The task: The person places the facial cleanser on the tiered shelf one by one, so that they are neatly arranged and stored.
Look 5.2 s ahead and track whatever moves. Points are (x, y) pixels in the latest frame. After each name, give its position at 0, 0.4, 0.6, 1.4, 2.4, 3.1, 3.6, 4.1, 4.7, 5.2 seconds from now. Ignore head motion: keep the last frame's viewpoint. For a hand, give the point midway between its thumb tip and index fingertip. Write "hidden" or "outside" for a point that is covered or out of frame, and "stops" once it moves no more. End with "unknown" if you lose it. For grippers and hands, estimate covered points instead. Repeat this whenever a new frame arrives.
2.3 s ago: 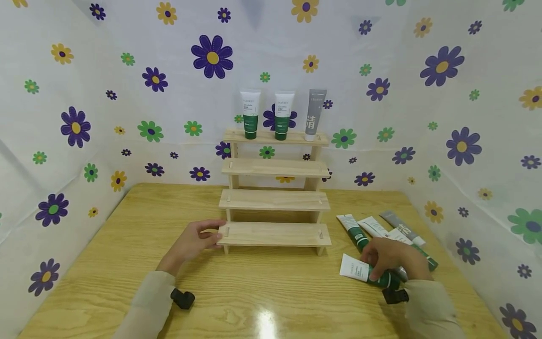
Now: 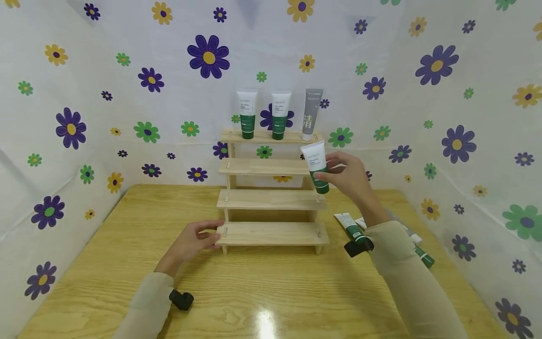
white and green cleanser tube: (318, 168) (306, 157) (297, 153) (266, 145) (264, 147) stops
right hand: (320, 167) (308, 156) (301, 151) (271, 145) (268, 146) (266, 147) (267, 148) (293, 150) (335, 175) (351, 193)

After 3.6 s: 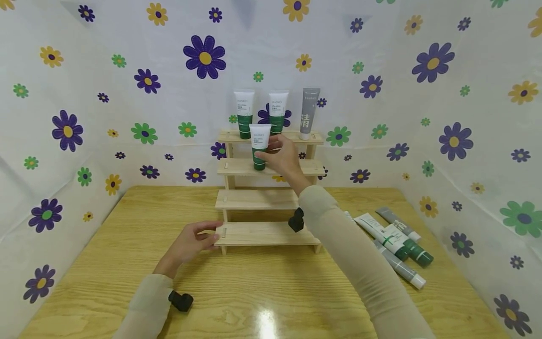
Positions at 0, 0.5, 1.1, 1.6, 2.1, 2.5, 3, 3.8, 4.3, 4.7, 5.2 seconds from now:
white and green cleanser tube: (350, 227) (350, 227) (350, 227) (350, 227) (350, 227) (352, 230) (350, 229) (352, 228) (350, 211) (350, 199) (346, 172)
right hand: (264, 148) (291, 150) (333, 174) (349, 192) (346, 221) (347, 224) (347, 224) (345, 220) (342, 204) (344, 190) (344, 162)

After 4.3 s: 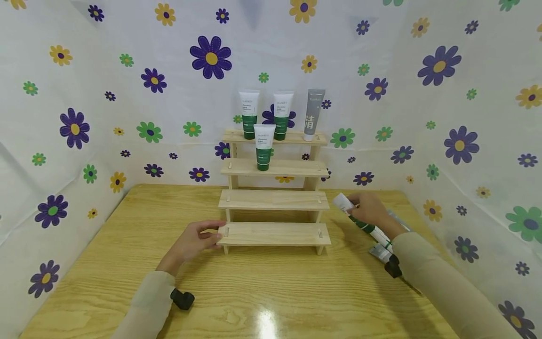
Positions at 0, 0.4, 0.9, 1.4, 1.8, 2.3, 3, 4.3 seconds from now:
white and green cleanser tube: (354, 213) (354, 201) (350, 174) (335, 151) (318, 145) (303, 144) (293, 147) (297, 148)
right hand: (346, 206) (348, 192) (348, 164) (336, 143) (321, 137) (305, 137) (297, 139) (300, 141)

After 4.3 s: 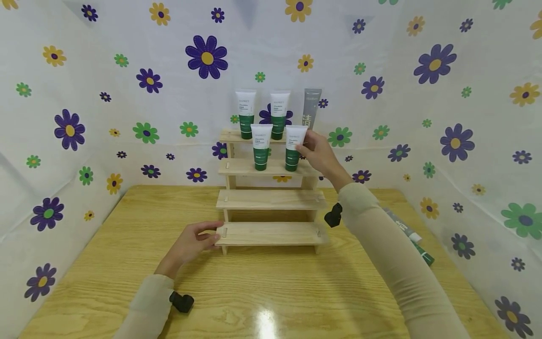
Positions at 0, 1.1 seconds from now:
right hand: (297, 140) (331, 158)

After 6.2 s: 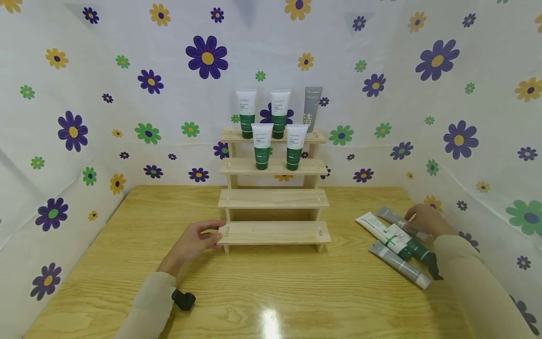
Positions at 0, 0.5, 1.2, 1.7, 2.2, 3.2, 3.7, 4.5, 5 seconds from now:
gray cleanser tube: (399, 221) (401, 206) (370, 175) (343, 173) (320, 174) (258, 181) (245, 182) stops
right hand: (405, 222) (402, 205) (371, 178) (345, 176) (321, 177) (260, 184) (249, 184) (253, 184) (302, 188)

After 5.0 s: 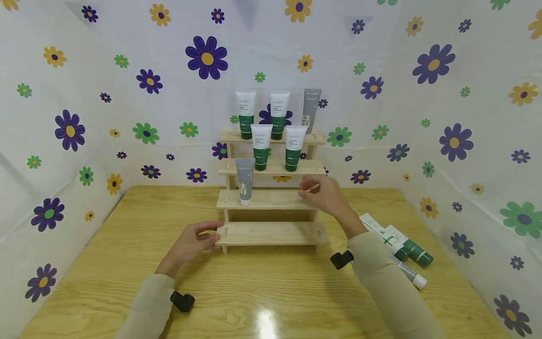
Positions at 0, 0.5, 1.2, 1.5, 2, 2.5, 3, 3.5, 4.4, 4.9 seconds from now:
white tube with green cap: (382, 236) (382, 236) (382, 236) (380, 235) (379, 235) (379, 235) (371, 218) (354, 204) (334, 188) (322, 183)
right hand: (301, 188) (353, 206) (383, 225) (385, 229) (382, 233) (381, 232) (374, 218) (357, 204) (339, 189) (328, 183)

